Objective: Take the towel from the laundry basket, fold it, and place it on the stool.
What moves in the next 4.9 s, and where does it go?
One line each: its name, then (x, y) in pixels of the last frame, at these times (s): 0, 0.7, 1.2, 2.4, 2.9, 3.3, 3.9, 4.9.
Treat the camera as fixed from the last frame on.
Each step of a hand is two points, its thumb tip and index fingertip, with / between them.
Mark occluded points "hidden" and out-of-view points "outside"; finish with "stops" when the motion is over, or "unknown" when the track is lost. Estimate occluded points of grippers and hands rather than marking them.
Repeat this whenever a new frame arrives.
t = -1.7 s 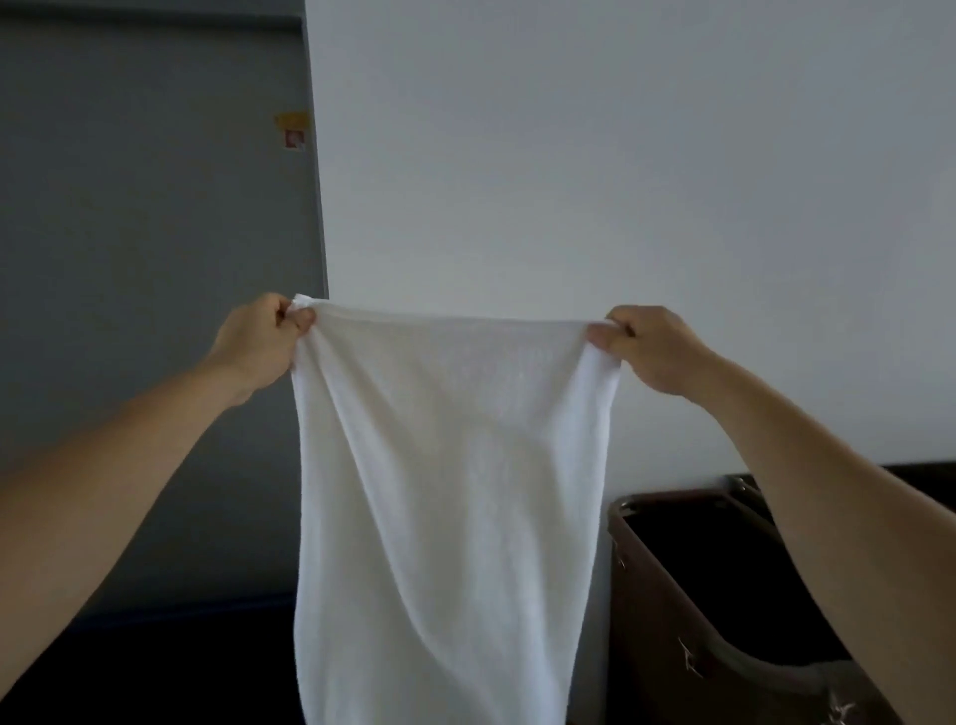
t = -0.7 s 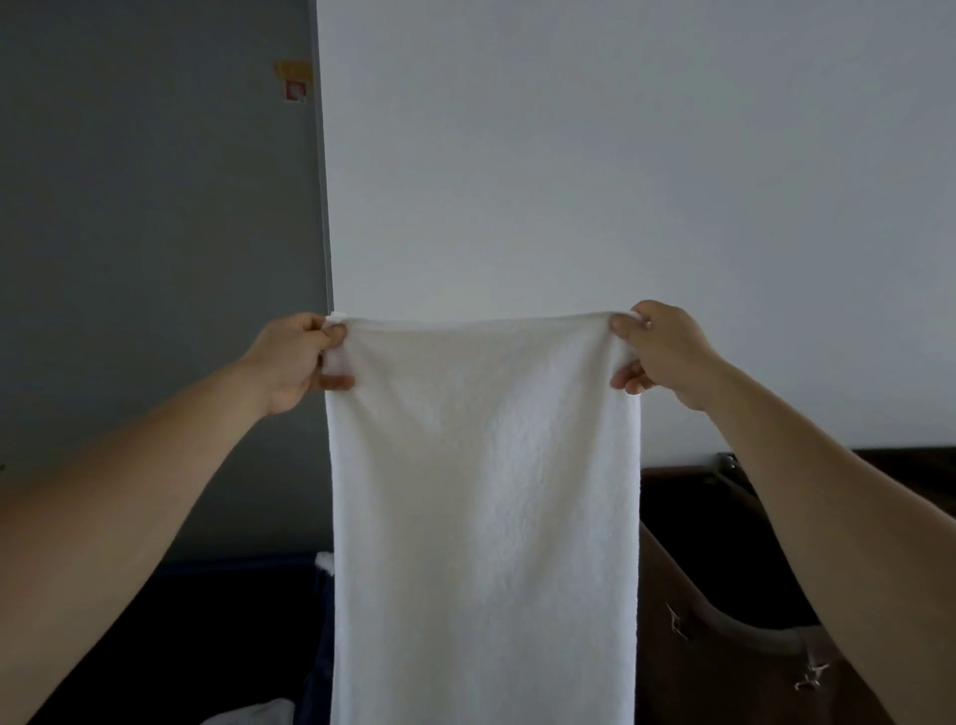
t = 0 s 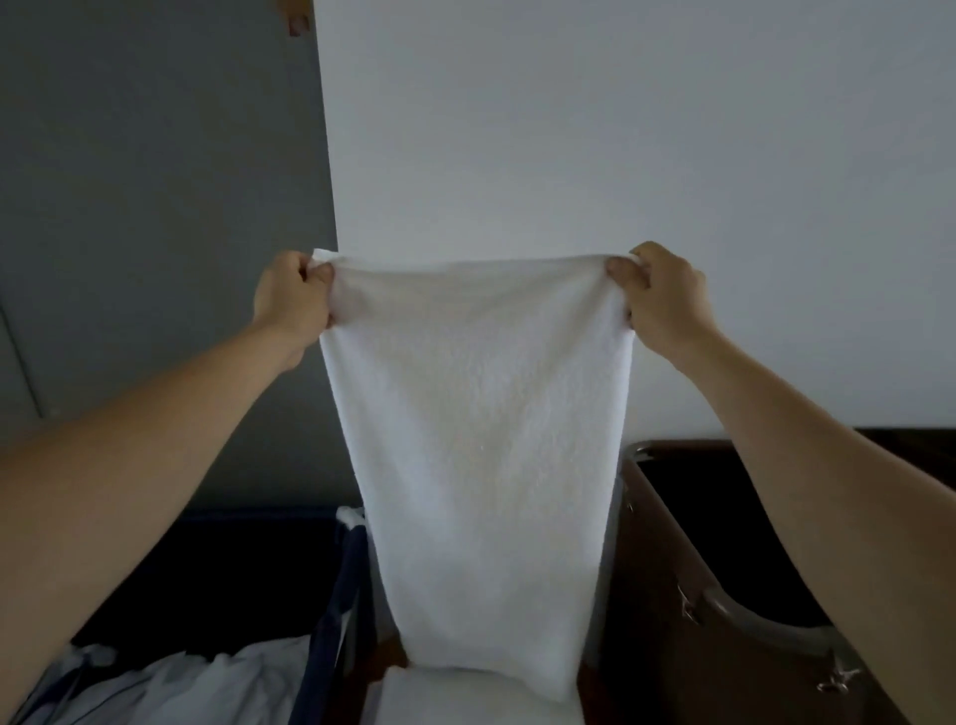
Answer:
white towel: (481, 456) (501, 470) (498, 437) outside outside outside outside outside
left hand: (322, 261)/(322, 278) (362, 272)/(357, 275) (341, 282)/(338, 291) (366, 651)/(367, 655) (402, 675)/(394, 680) (400, 673)/(390, 675) outside outside
right hand: (617, 258)/(629, 285) (617, 279)/(618, 294) (637, 288)/(635, 301) (585, 648)/(591, 664) (560, 676)/(573, 688) (569, 662)/(582, 673) outside outside

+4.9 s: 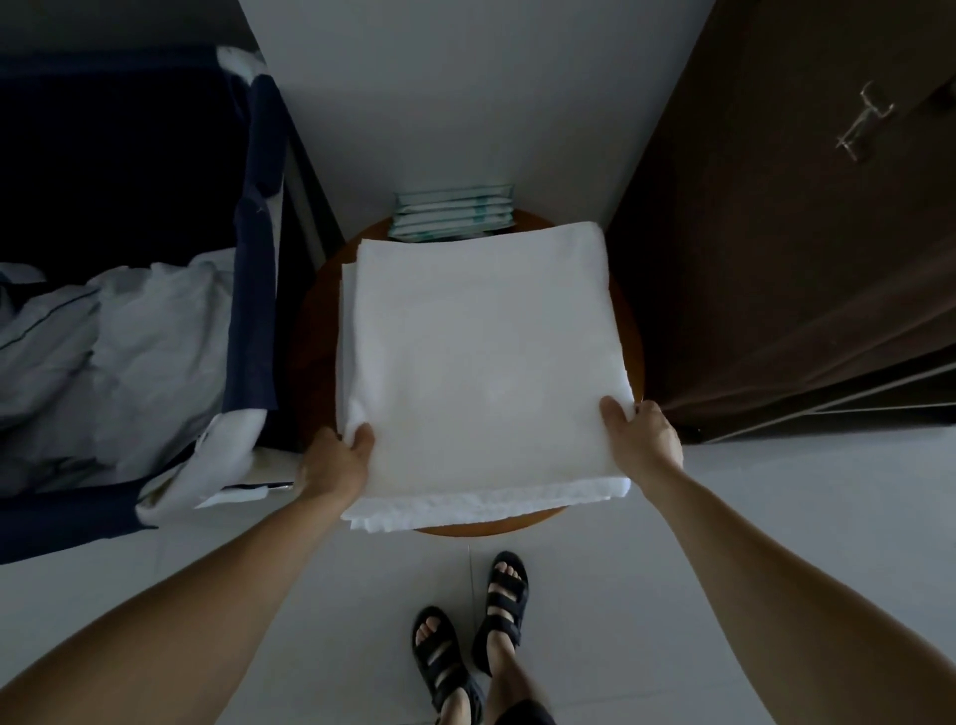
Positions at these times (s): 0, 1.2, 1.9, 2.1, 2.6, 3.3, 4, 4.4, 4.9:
white towel: hidden hidden hidden hidden hidden (174, 358) (174, 358) (161, 372) (25, 302)
left hand: (364, 423)/(340, 444) (432, 380)/(402, 331) (429, 303)/(394, 270) (436, 319)/(402, 284) (455, 436)/(427, 389) (229, 291)/(192, 245) (55, 330)/(43, 313) (88, 337)/(73, 322) (47, 337)/(47, 269)
right hand: (608, 397)/(627, 413) (514, 380)/(530, 333) (498, 296)/(520, 257) (498, 320)/(519, 275) (504, 422)/(518, 370) (283, 303)/(302, 240) (141, 359)/(141, 289) (173, 357)/(185, 310) (46, 280)/(59, 262)

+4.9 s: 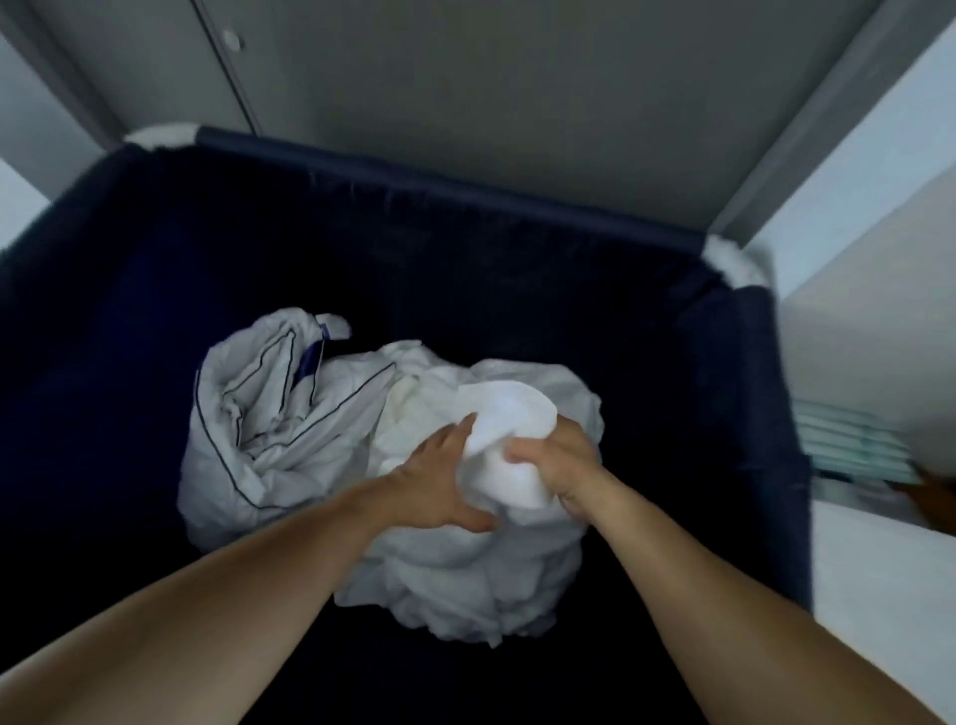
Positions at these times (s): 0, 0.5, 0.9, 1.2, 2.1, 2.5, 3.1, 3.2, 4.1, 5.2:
left hand: (503, 528)/(473, 412) outside unknown

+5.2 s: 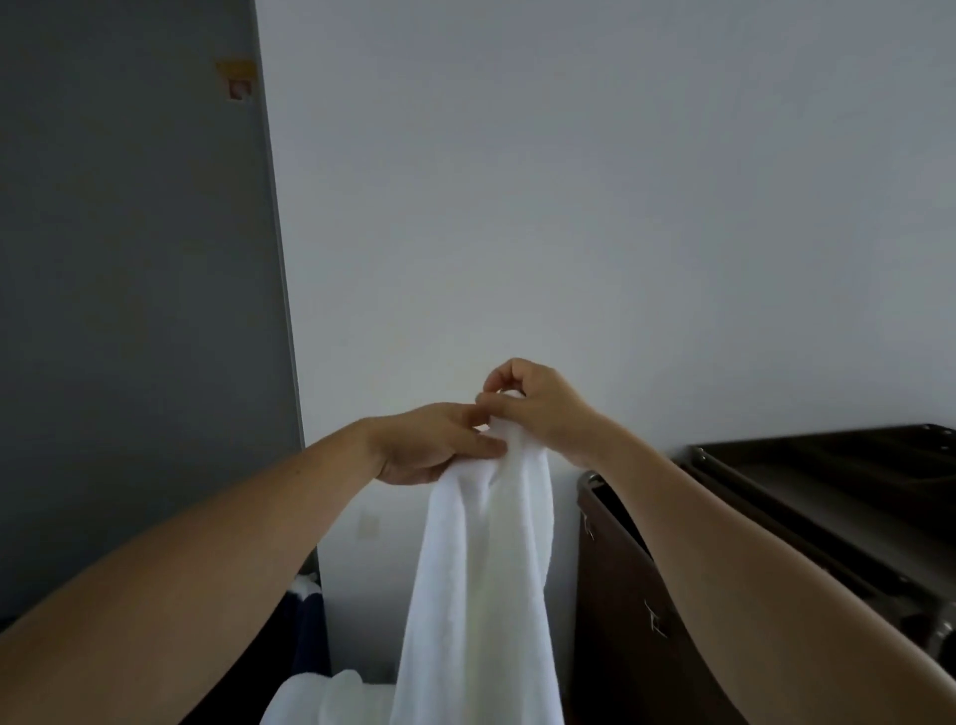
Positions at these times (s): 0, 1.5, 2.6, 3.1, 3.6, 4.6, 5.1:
white towel: (482, 583) (481, 564) (480, 569) (468, 561) (494, 583) (499, 640) (499, 594)
left hand: (503, 448)/(522, 436) (463, 386)/(471, 387) (439, 404)/(446, 375) (422, 394)/(423, 397) (424, 434)/(424, 430) (499, 453)/(493, 381) (516, 426)/(513, 415)
right hand: (474, 401)/(483, 393) (532, 488)/(518, 473) (537, 435)/(548, 432) (562, 443)/(585, 456) (572, 407)/(578, 415) (485, 461)/(495, 478) (526, 390)/(513, 404)

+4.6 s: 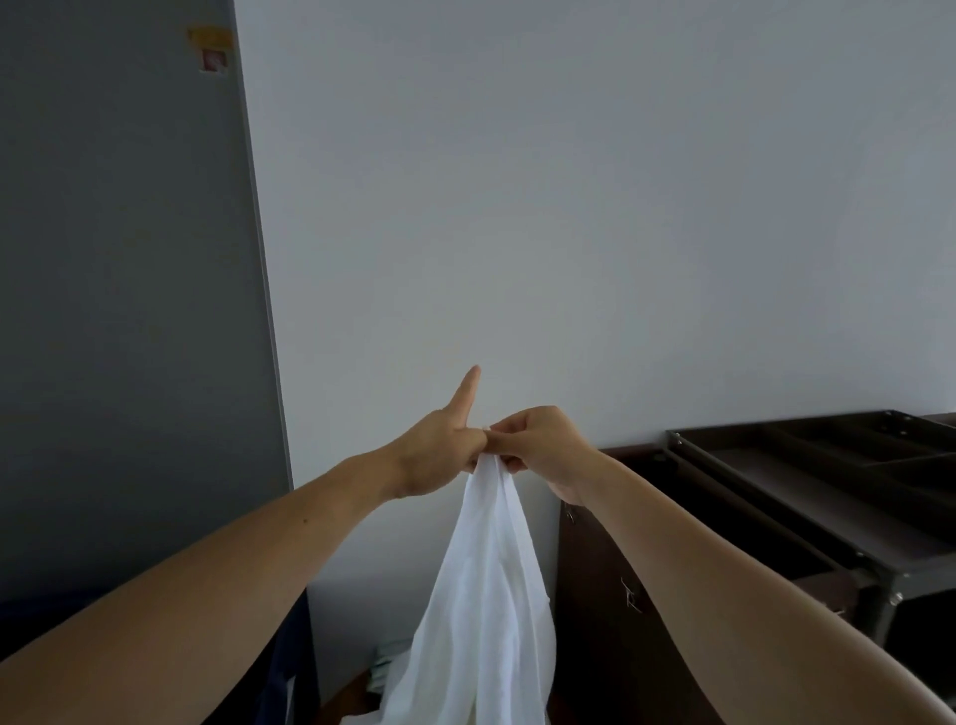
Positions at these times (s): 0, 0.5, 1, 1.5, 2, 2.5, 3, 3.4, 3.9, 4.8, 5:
white towel: (481, 613) (481, 570) (467, 455) (450, 438) (486, 451) (498, 498) (502, 492) (512, 456) (528, 476) (509, 505) (499, 510)
left hand: (482, 433)/(477, 363) (499, 407)/(496, 397) (474, 220)/(453, 241) (476, 190)/(455, 220) (500, 232)/(483, 266) (463, 376)/(460, 357) (478, 401)/(467, 381) (433, 379)/(420, 413) (477, 424)/(488, 403) (424, 459)/(435, 472) (401, 441)/(415, 447)
right hand: (468, 442)/(478, 458) (509, 372)/(496, 386) (484, 229)/(490, 259) (480, 204)/(495, 234) (528, 225)/(520, 260) (489, 249)/(505, 290) (505, 235)/(525, 277) (573, 173)/(588, 216) (558, 170)/(565, 213) (590, 215)/(604, 253) (604, 227)/(617, 267)

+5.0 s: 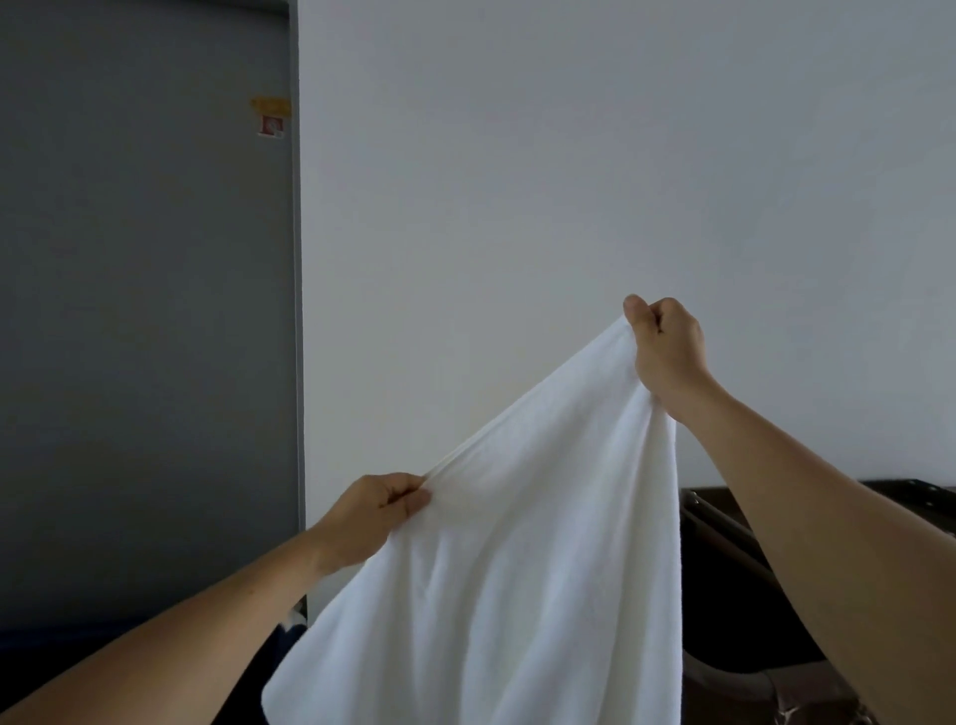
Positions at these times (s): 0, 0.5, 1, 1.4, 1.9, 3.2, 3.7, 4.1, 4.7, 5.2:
white towel: (523, 568) (498, 581) (529, 591) (525, 586) (543, 570) (473, 599) (523, 590) (515, 591) (518, 631) (502, 634)
left hand: (428, 491)/(441, 497) (465, 428)/(464, 440) (499, 461)/(497, 478) (465, 534)/(465, 520) (495, 522)/(494, 538) (496, 429)/(491, 442) (432, 474)/(423, 480) (410, 439)/(419, 458) (504, 441)/(503, 458) (522, 462)/(498, 471)
right hand: (631, 296)/(643, 333) (557, 346)/(566, 376) (530, 364)/(551, 393) (561, 335)/(578, 372) (543, 318)/(561, 355) (505, 409)/(511, 448) (561, 387)/(573, 421) (574, 379)/(583, 417) (522, 421)/(545, 467) (525, 439)/(505, 476)

